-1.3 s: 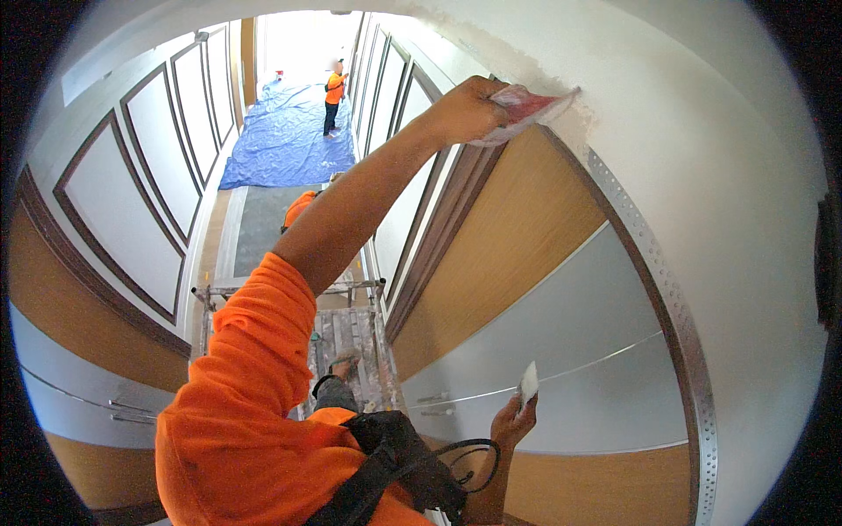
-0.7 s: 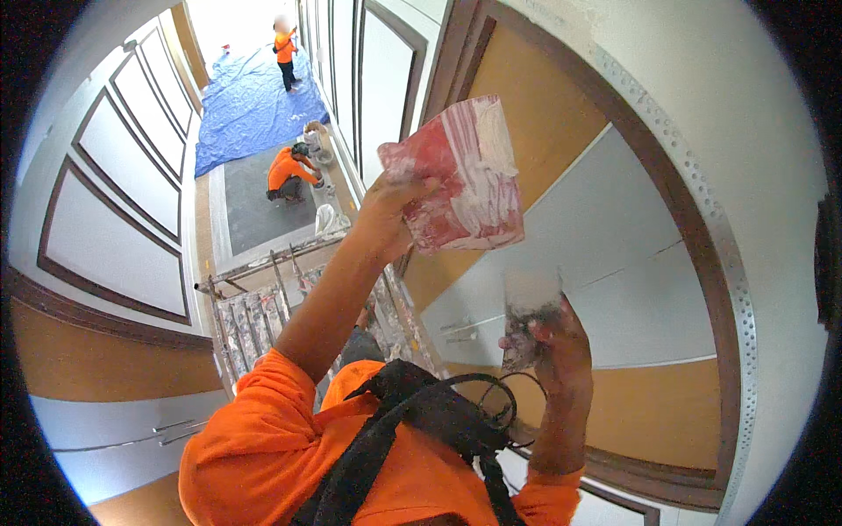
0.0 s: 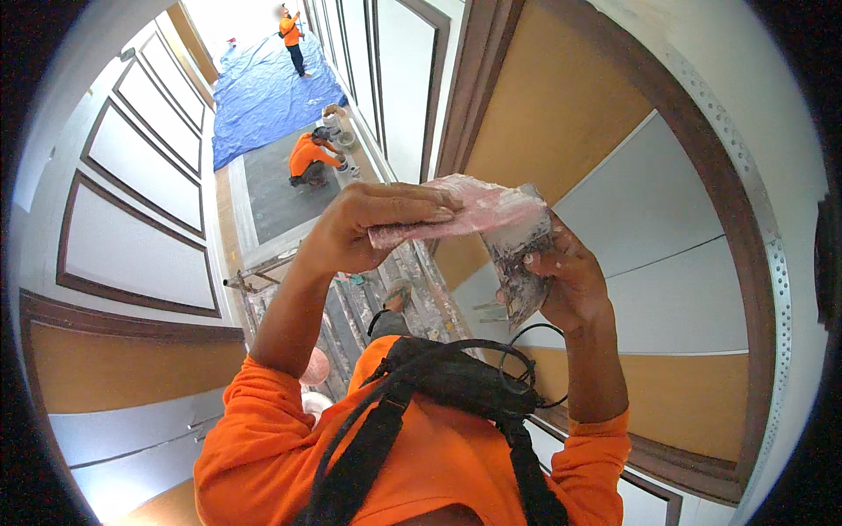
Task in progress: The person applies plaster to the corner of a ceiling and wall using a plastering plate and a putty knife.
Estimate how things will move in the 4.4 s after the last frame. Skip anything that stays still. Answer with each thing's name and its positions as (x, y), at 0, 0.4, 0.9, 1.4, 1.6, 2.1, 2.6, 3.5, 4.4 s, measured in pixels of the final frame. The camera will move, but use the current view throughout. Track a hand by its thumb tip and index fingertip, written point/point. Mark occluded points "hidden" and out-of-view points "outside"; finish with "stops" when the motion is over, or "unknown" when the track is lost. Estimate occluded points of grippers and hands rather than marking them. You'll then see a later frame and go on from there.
red plastering plate: (460, 210) (400, 183) (375, 197) outside outside outside outside outside outside
metal putty knife: (518, 263) (548, 200) (445, 142) (521, 195) (540, 215) (532, 212) (542, 216) (564, 255) (549, 240)
left hand: (421, 239)/(445, 213) (374, 204)/(384, 177) (331, 181)/(351, 155) outside outside outside outside outside outside
right hand: (529, 255)/(518, 205) (529, 216)/(540, 167) (466, 160)/(441, 142) (523, 211)/(524, 195) (539, 228)/(542, 215) (530, 224)/(535, 210) (538, 227)/(545, 215) (560, 266)/(570, 256) (546, 251)/(552, 240)

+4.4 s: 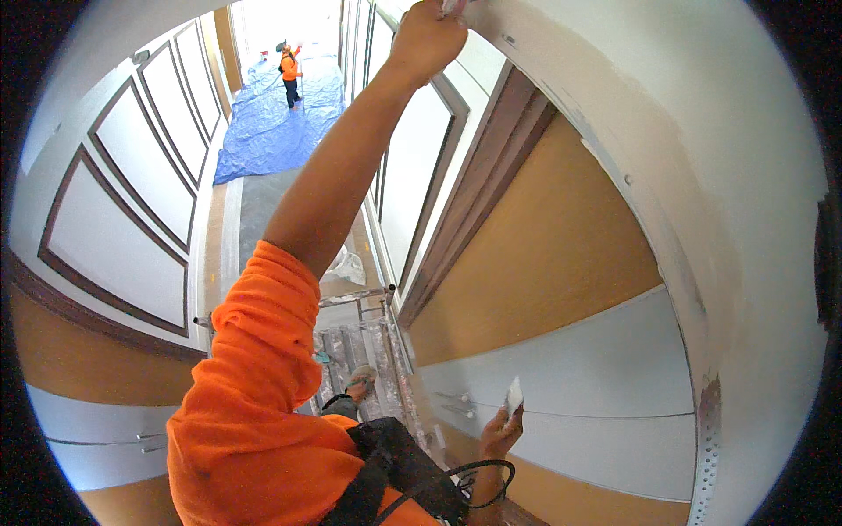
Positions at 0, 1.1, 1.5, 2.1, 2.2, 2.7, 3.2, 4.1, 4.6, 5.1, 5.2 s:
red plastering plate: (453, 8) (568, 63) (657, 217) (415, 20) (424, 14) (450, 41) (553, 121) (454, 343) (384, 385) (357, 328) (349, 222)
metal putty knife: (513, 397) (523, 430) (520, 435) (512, 416) (515, 415) (516, 416) (520, 440) (484, 472) (479, 445) (474, 315) (484, 323)
left hand: outside (573, 129)/(561, 57) (629, 292)/(670, 213) (414, 8)/(411, 1) (429, 10)/(418, 6) (457, 25)/(449, 10) (569, 118)/(557, 111) (417, 387)/(426, 364) (372, 400)/(393, 394) (315, 324)/(332, 275) (325, 233)/(330, 197)
right hand: (507, 408)/(517, 397) (516, 439)/(528, 427) (513, 445)/(526, 433) (505, 425)/(518, 414) (507, 421)/(520, 410) (509, 427)/(521, 416) (512, 449)/(526, 439) (491, 490)/(504, 441) (489, 463)/(506, 399) (488, 343)/(476, 314) (488, 346)/(488, 322)

